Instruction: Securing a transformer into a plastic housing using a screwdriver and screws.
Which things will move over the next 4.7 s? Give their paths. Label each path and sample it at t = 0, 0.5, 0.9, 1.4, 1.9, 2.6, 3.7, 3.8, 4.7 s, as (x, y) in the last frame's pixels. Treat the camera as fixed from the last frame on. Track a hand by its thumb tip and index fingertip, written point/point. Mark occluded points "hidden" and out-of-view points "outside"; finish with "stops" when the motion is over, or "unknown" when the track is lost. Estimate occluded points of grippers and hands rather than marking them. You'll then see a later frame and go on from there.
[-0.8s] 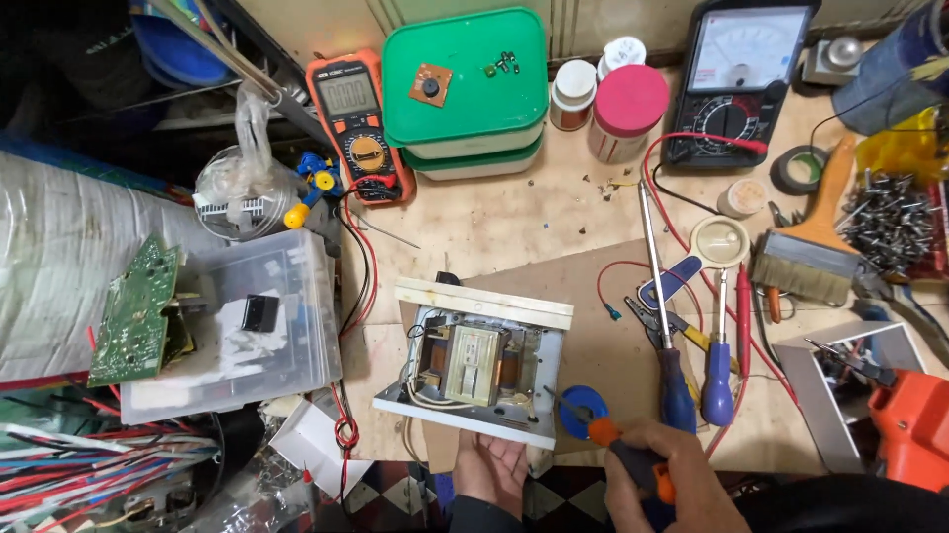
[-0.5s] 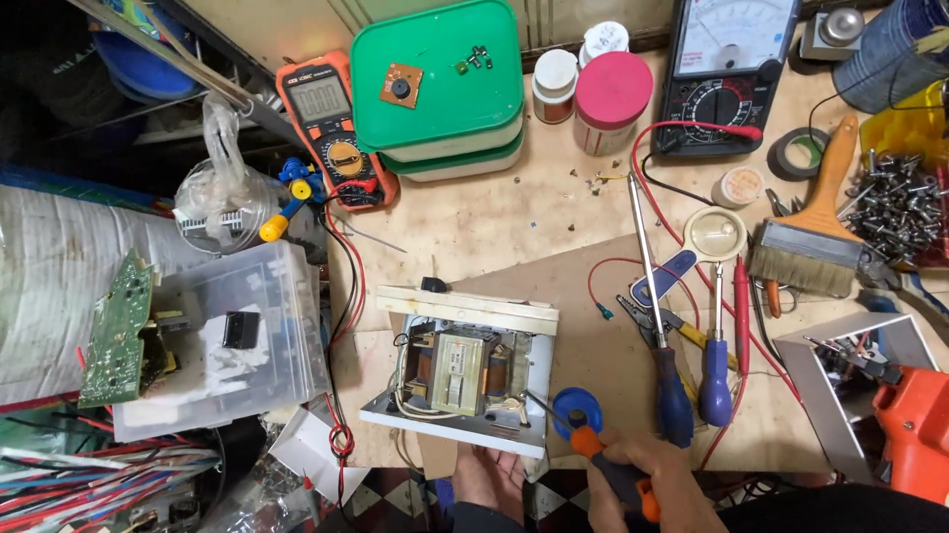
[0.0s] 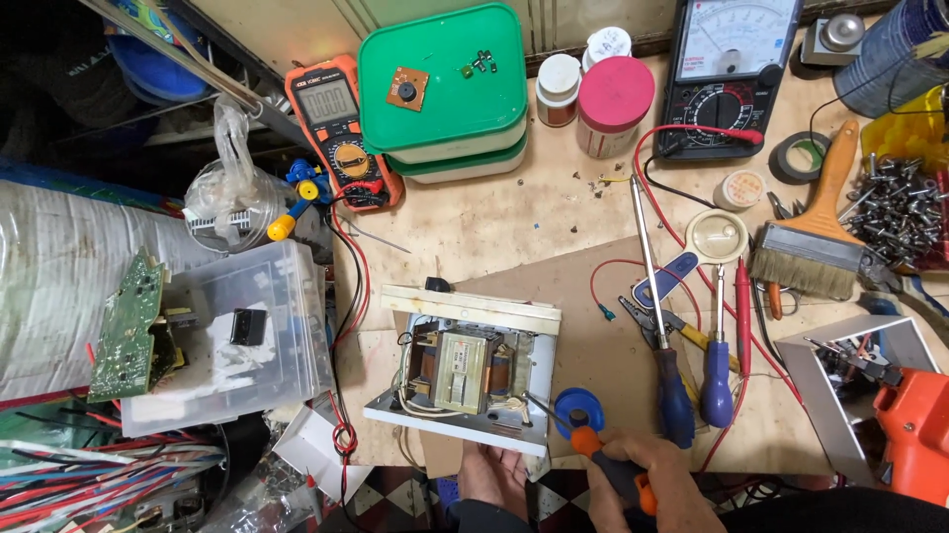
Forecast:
white plastic housing with transformer: (464, 370) (466, 369) (470, 368) (474, 364) (480, 363) (485, 364) (471, 363) (468, 361) (458, 366)
orange and black screwdriver: (599, 453) (560, 445) (543, 440) (517, 433) hidden hidden hidden hidden hidden
left hand: (472, 435)/(493, 425) (470, 432)/(496, 423) (472, 433)/(497, 419) (476, 432)/(496, 410) (483, 432)/(503, 413) (485, 440)/(502, 413) (440, 424)/(513, 400) (439, 425)/(508, 397) (451, 431)/(492, 403)
right hand: (599, 494)/(613, 449) (559, 476)/(561, 455) (514, 462)/(528, 428) (506, 444)/(520, 416) outside (496, 450)/(495, 416) (506, 433)/(506, 409) (495, 420)/(519, 404) (502, 437)/(514, 411)

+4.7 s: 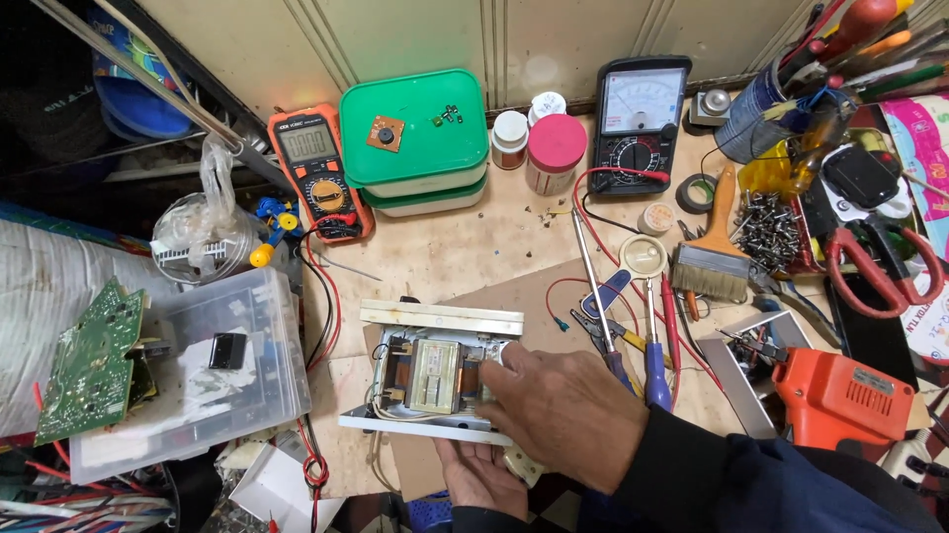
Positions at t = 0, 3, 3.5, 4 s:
white plastic housing with transformer: (436, 373) hidden hidden (459, 363)
right hand: (489, 407)/(499, 383) (454, 416)/(491, 381) (514, 403)/(546, 379) (673, 286)/(690, 247)

